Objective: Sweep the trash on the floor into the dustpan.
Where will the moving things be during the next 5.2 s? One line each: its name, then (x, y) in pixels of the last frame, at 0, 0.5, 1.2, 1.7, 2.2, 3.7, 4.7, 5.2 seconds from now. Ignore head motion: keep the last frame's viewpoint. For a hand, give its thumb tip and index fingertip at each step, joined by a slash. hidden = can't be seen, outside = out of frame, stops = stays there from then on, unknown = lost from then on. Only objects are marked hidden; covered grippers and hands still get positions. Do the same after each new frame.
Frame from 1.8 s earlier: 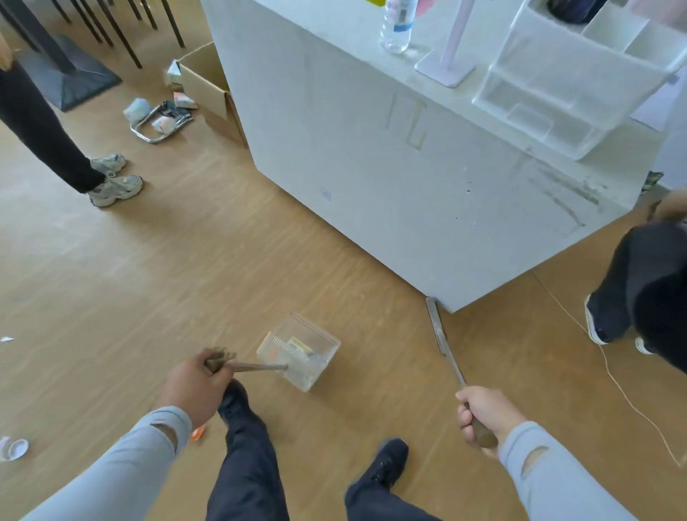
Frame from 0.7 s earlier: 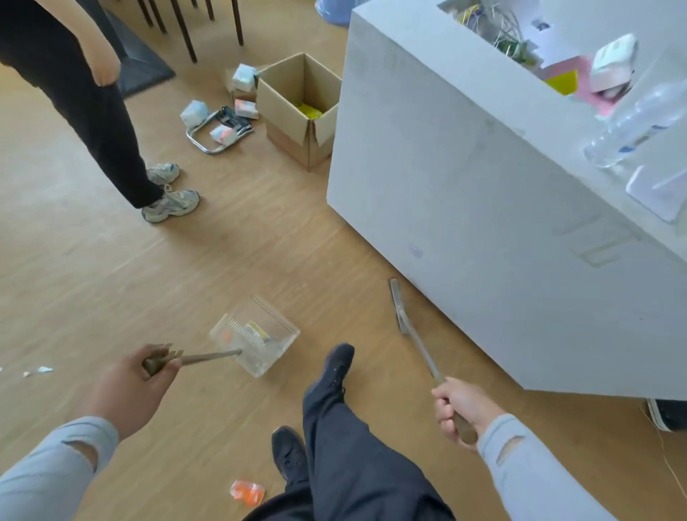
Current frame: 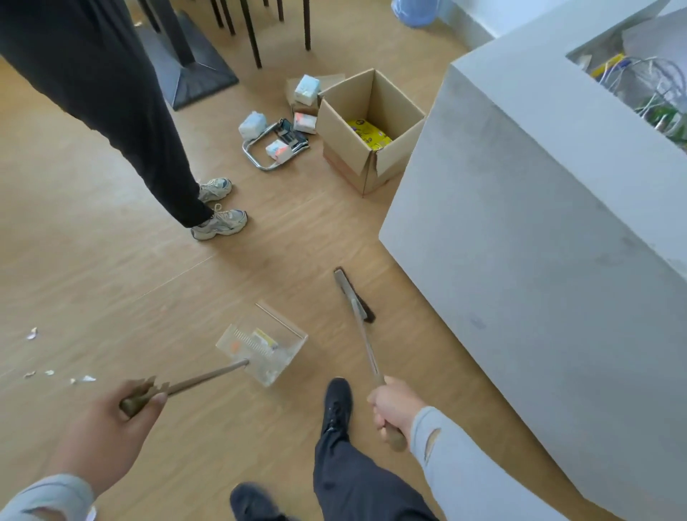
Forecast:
long-handled broom: (362, 325) (345, 260) (351, 298) (295, 502) outside outside (191, 470) outside
clear long-handled dustpan: (258, 348) (236, 332) (194, 377) (84, 502) outside outside outside outside
left hand: (161, 402)/(153, 406) (134, 392)/(131, 393) (67, 435)/(65, 430) outside outside outside outside outside
right hand: (381, 409)/(379, 389) (369, 312)/(371, 298) (390, 361)/(390, 335) outside outside outside outside/(244, 510) outside

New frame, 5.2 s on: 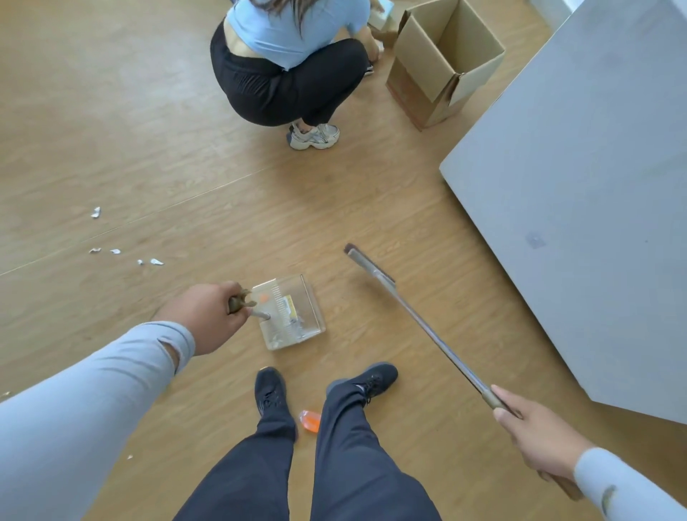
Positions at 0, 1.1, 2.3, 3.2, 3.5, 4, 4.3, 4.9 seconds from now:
long-handled broom: (427, 329) (406, 303) (367, 327) (238, 280) (224, 254) (110, 219) (28, 221) (24, 174)
clear long-handled dustpan: (282, 313) (301, 296) (294, 306) (81, 367) (60, 347) outside outside outside
left hand: (248, 303)/(238, 304) (288, 280)/(277, 276) (280, 291)/(269, 289) outside outside outside outside outside
right hand: (500, 413)/(488, 388) (422, 363)/(418, 346) (440, 384)/(430, 363) (339, 324)/(318, 318) (322, 281)/(312, 286) (191, 241)/(185, 242) (96, 239)/(91, 243) (75, 192)/(79, 198)

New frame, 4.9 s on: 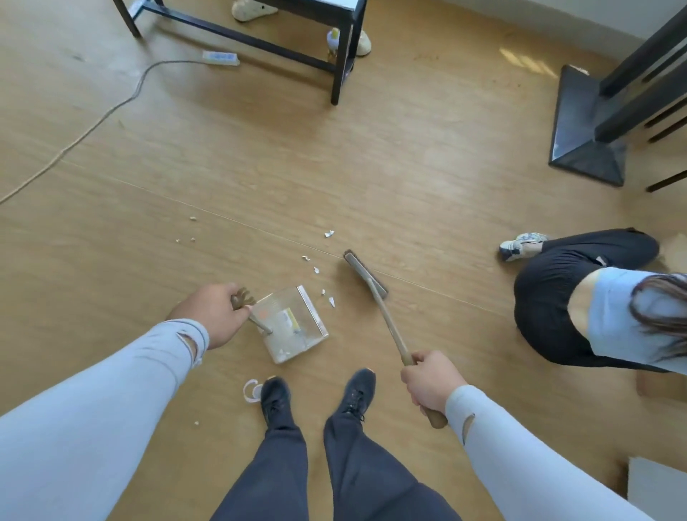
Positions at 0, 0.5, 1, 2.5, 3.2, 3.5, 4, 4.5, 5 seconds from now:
long-handled broom: (386, 317) (357, 312) (368, 299) (295, 276) (368, 289) (515, 317) (531, 293) (557, 242) (585, 165)
clear long-handled dustpan: (283, 324) (300, 308) (275, 313) (199, 291) (239, 280) (330, 236) (447, 197) (480, 122) (521, 52)
pointed white paper scrap: (332, 301) (334, 297) (301, 311) hidden hidden hidden hidden hidden hidden
left hand: (251, 305)/(242, 303) (270, 280)/(262, 277) (239, 300)/(230, 292) (174, 279)/(171, 283) (194, 262)/(193, 266) (267, 210)/(261, 208) (385, 152)/(370, 154) (431, 68)/(421, 70) (472, 8)/(463, 3)
right hand: (414, 376)/(403, 365) (372, 385)/(362, 382) (415, 360)/(405, 339) (349, 325)/(339, 312) (425, 369)/(417, 352) (525, 390)/(526, 392) (502, 316)/(492, 306) (537, 288)/(543, 284) (559, 173)/(562, 166)

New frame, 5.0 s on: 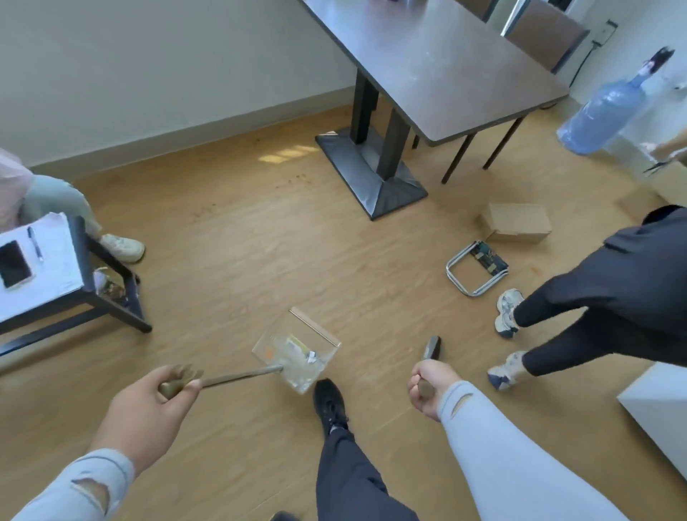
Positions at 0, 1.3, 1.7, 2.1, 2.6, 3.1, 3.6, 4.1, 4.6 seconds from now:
long-handled broom: (430, 357) (333, 243) (289, 259) (267, 318) (233, 407) (259, 397) outside outside outside
clear long-handled dustpan: (292, 354) (238, 253) (189, 300) (164, 335) (113, 486) outside outside outside outside
left hand: (201, 380)/(186, 377) (178, 288)/(171, 288) (128, 344)/(125, 345) (104, 397)/(95, 397) outside outside outside outside outside
right hand: (418, 382)/(414, 372) (346, 294)/(345, 285) (354, 271)/(341, 264) unknown

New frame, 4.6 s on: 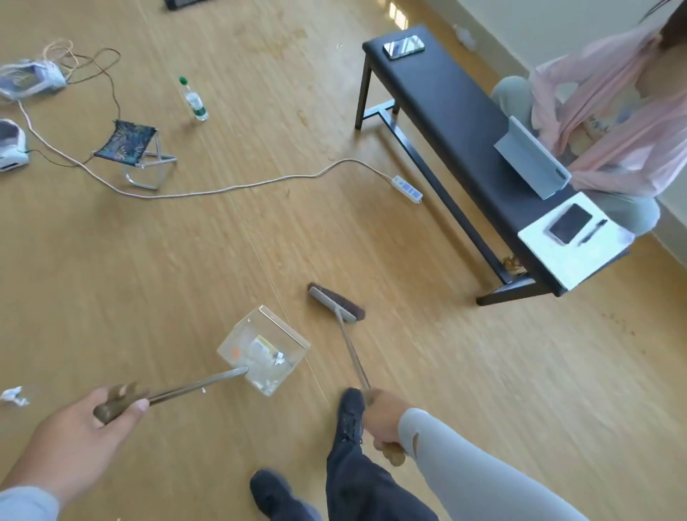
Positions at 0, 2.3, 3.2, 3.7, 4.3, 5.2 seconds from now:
long-handled broom: (350, 344) (259, 304) (313, 323) (290, 319) (273, 310) (206, 337)
clear long-handled dustpan: (259, 353) (118, 436) (165, 369) (138, 351) (170, 326) (157, 332)
left hand: (141, 405)/(133, 400) outside (34, 446)/(28, 446) (70, 360)/(51, 373) (145, 326)/(142, 327) (142, 325)/(143, 322)
right hand: (379, 424)/(368, 414) (333, 247)/(305, 260) (382, 367)/(365, 352) (355, 374)/(345, 366) (291, 368)/(299, 358) (250, 379)/(253, 371)

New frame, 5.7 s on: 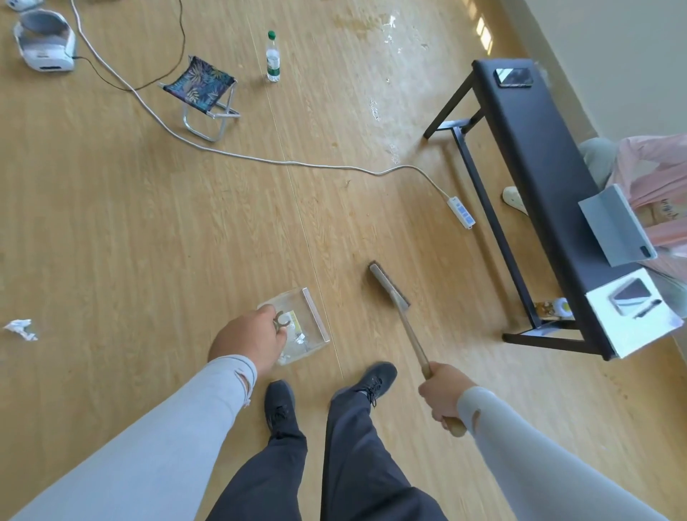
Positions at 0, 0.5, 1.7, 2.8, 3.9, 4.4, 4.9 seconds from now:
long-handled broom: (408, 327) (380, 352) (464, 253) (393, 134) (407, 121) (423, 124) (349, 117)
clear long-handled dustpan: (295, 327) (295, 332) (383, 194) (324, 139) (300, 125) (312, 117) (296, 122)
left hand: (282, 321)/(273, 319) (278, 325)/(266, 315) (355, 188)/(346, 193) (298, 126)/(294, 132) (283, 113)/(278, 121) (288, 116)/(285, 120) (280, 116)/(278, 124)
right hand: (438, 403)/(425, 391) (465, 431)/(444, 406) (487, 303)/(476, 304) (449, 157)/(431, 166) (471, 136)/(459, 138) (434, 143)/(428, 149) (411, 131)/(398, 146)

